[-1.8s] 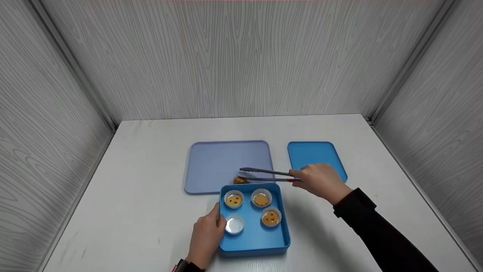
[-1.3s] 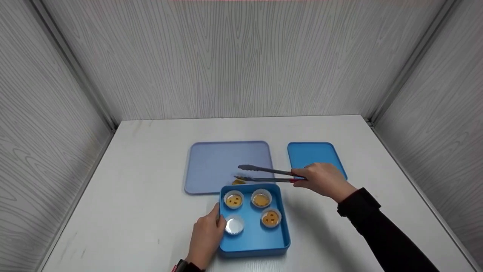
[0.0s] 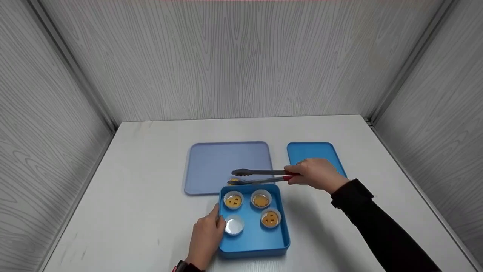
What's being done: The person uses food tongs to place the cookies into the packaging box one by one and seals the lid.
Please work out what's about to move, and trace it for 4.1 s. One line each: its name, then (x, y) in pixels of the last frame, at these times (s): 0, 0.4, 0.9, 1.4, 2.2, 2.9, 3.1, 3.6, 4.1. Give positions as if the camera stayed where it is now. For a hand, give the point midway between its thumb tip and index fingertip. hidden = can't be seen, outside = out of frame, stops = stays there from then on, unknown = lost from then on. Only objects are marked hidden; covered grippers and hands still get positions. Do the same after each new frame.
metal tongs with red handles: (282, 175) (279, 172) (286, 169) (289, 172) (291, 171) (294, 168) (294, 172) (294, 182) (290, 192)
small round cookie: (235, 181) (235, 181) (242, 178) (243, 176) (249, 170) (246, 166) (243, 171) (240, 186) (236, 201)
right hand: (284, 174) (283, 172) (288, 168) (290, 172) (294, 170) (298, 169) (299, 171) (298, 180) (295, 189)

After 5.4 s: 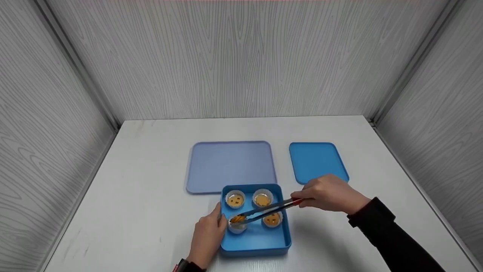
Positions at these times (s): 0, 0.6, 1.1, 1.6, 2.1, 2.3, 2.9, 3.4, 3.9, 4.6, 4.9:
metal tongs with red handles: (288, 203) (288, 200) (290, 199) (291, 198) (295, 198) (296, 197) (311, 183) (320, 167) (320, 170) (316, 177) (316, 180)
right hand: (293, 199) (294, 195) (297, 194) (297, 193) (302, 193) (303, 192) (320, 181) (331, 172) (330, 180) (324, 185) (323, 184)

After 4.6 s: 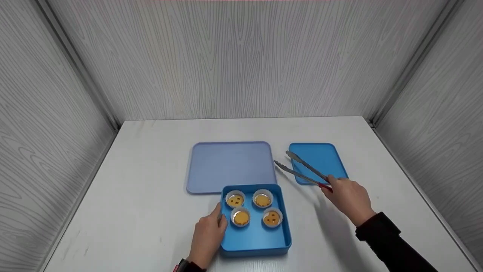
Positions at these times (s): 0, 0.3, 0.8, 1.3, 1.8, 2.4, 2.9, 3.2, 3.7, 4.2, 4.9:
metal tongs with red handles: (315, 178) (316, 180) (307, 189) (304, 200) stops
blue square box lid: (318, 163) (318, 163) (318, 163) (318, 163) (318, 163) (318, 163) (318, 163) (318, 163) (321, 163) (327, 167) (341, 162)
left hand: (220, 207) (220, 206) (220, 207) (220, 207) (220, 207) (220, 206) (218, 202) (219, 205) (217, 202) (216, 196) (227, 185)
right hand: (323, 185) (323, 184) (310, 195) (300, 205) (297, 205) (307, 184) (318, 174) (319, 174) (323, 181) (327, 179) (348, 165)

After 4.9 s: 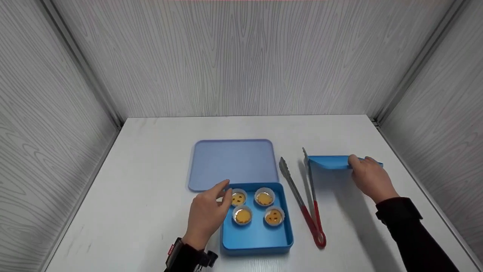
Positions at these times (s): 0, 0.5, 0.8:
left hand: (228, 183) (241, 175) (248, 168)
right hand: (351, 164) (360, 156) (360, 148)

